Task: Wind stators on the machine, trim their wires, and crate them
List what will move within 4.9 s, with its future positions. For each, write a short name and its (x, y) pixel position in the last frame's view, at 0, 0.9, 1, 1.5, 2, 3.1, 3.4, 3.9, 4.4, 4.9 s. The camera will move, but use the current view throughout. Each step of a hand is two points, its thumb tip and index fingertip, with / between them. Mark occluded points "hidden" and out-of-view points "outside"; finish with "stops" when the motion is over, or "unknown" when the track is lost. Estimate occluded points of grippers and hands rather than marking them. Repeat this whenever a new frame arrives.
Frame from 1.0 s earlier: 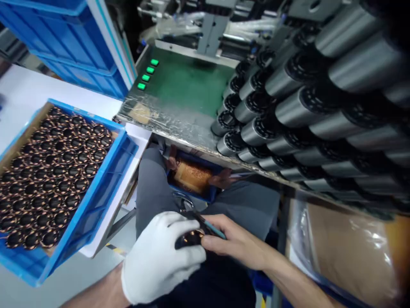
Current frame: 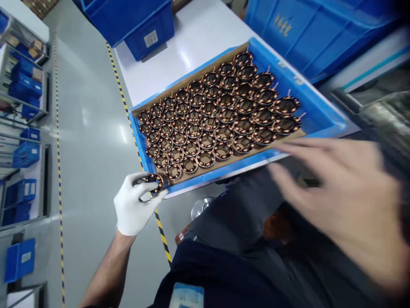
copper-wound stator: (154, 183) (159, 177) (162, 180) stops
left hand: (161, 187)/(156, 186) (167, 180)/(159, 180) (169, 179)/(161, 180) (171, 180)/(161, 184) (160, 184)/(162, 184) (150, 179)/(155, 176) (145, 186)/(152, 185) (147, 191)/(152, 191) (162, 196)/(154, 189) (168, 205)/(156, 194)

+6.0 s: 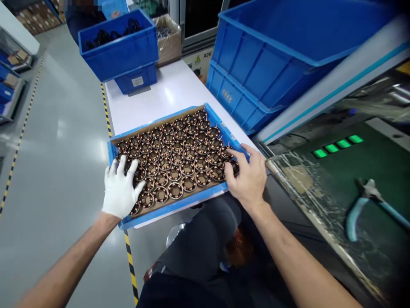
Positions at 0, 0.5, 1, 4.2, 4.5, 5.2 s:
blue crate of wound stators: (178, 164) (171, 170) (158, 143) (144, 97) stops
empty blue crate: (301, 47) (301, 47) (301, 47) (142, 193) (141, 190) (180, 194)
yellow-backed label sheet: hidden hidden hidden (168, 196) (165, 196) (232, 223)
left hand: (140, 181)/(135, 162) (144, 215)/(143, 190) (135, 179)/(130, 155) (162, 194)/(156, 185) (164, 195)/(160, 190) (204, 281)/(201, 238)
right hand: (226, 163)/(224, 150) (229, 167)/(219, 161) (199, 130)/(197, 131) (191, 213)/(192, 203) (188, 215)/(189, 207) (334, 307)/(339, 241)

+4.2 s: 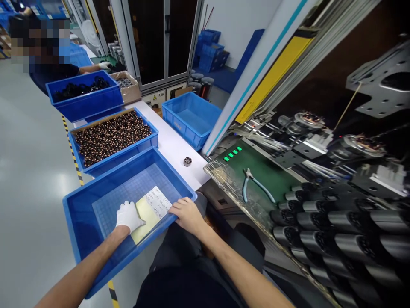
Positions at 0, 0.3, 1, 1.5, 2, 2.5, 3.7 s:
empty blue crate: (128, 214) (126, 211) (142, 198) stops
yellow-backed label sheet: (151, 212) (147, 212) (177, 205) (196, 206) (190, 252) (208, 215) (232, 205)
left hand: (145, 212)/(139, 206) (146, 212)/(143, 209) (176, 246)/(172, 224) (180, 238)/(177, 217) (197, 248)/(191, 238) (205, 252)/(211, 246) (202, 232)/(202, 230)
right hand: (170, 220)/(169, 212) (167, 221)/(167, 214) (209, 219)/(211, 198) (224, 226)/(231, 205) (213, 219)/(189, 206) (202, 244)/(202, 231) (239, 222)/(259, 190)

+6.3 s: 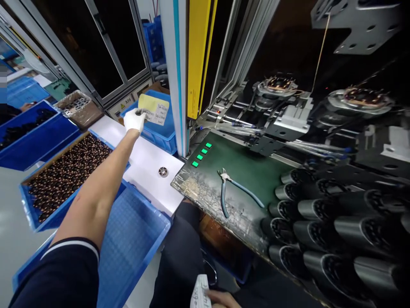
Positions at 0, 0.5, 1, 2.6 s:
empty blue crate: (115, 248) (115, 248) (93, 265) (123, 258)
yellow-backed label sheet: (154, 109) (170, 133) stops
small white handwritten label: hidden (203, 282) outside outside
left hand: (145, 116)/(145, 112) (147, 151)/(129, 133) (150, 221)/(147, 221) outside

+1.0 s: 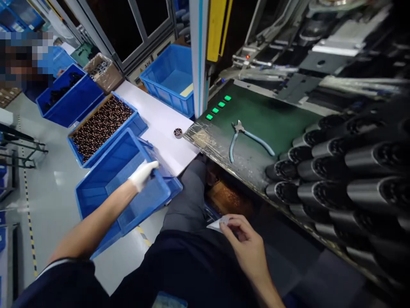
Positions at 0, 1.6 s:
empty blue crate: (122, 188) (141, 191)
small white handwritten label: (218, 224) (204, 225)
left hand: (162, 160)/(160, 161) (111, 255)/(100, 248)
right hand: (220, 222)/(224, 230) (197, 233)/(210, 227)

